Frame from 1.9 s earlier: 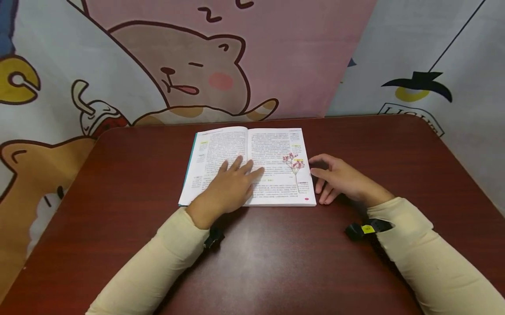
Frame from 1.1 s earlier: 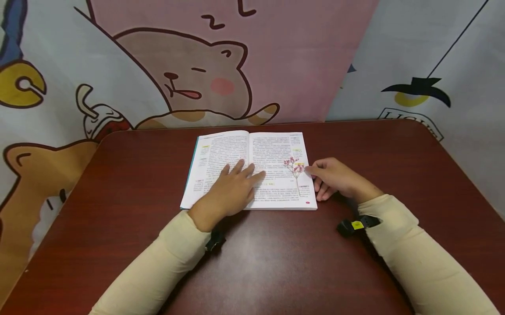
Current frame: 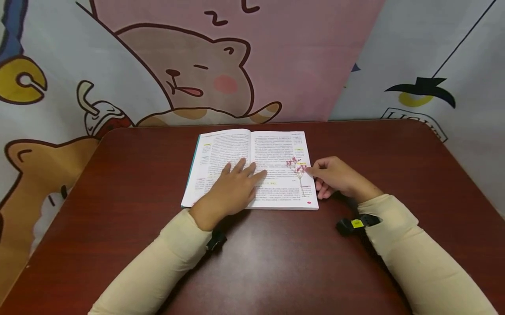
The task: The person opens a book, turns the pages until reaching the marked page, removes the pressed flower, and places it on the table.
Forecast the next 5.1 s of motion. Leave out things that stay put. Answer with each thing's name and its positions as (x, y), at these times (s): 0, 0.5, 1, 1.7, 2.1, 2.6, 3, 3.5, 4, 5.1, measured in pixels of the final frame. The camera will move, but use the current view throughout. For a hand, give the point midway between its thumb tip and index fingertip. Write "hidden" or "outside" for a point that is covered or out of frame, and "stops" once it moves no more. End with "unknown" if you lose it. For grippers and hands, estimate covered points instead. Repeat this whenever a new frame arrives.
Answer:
pink pressed flower sprig: (298, 169) (302, 169) (303, 169) (308, 166) (318, 164) (327, 165) (329, 165) (329, 165) (324, 161) (324, 161)
right hand: (315, 176) (315, 174) (316, 174) (322, 168) (333, 163) (341, 166) (344, 167) (343, 167) (344, 167) (320, 178)

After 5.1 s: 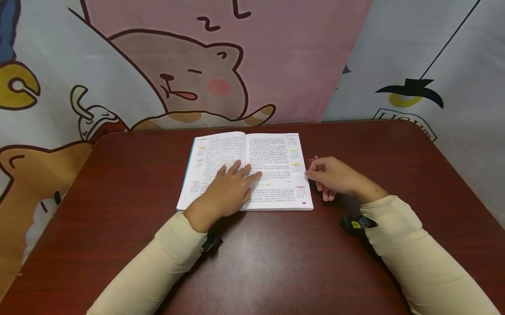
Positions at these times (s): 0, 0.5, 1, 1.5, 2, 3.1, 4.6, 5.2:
left hand: (262, 181) (260, 184) (253, 196) (245, 194) (241, 190) (239, 173) (250, 195) (243, 190)

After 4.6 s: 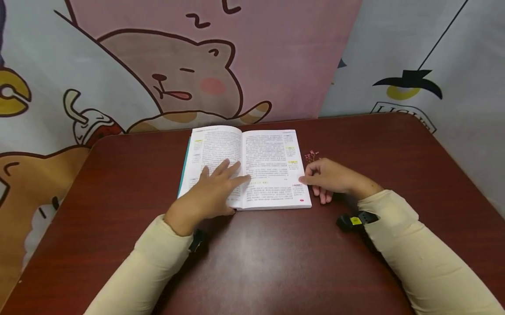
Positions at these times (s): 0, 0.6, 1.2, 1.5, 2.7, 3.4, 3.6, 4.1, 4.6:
paperback book with teal and white cover: (243, 169) (242, 169) (246, 164) (249, 162) (268, 161) (273, 162) (273, 164) stops
left hand: (247, 194) (240, 189) (234, 177) (237, 175) (275, 163) (278, 185) (279, 189) (286, 196) (295, 201)

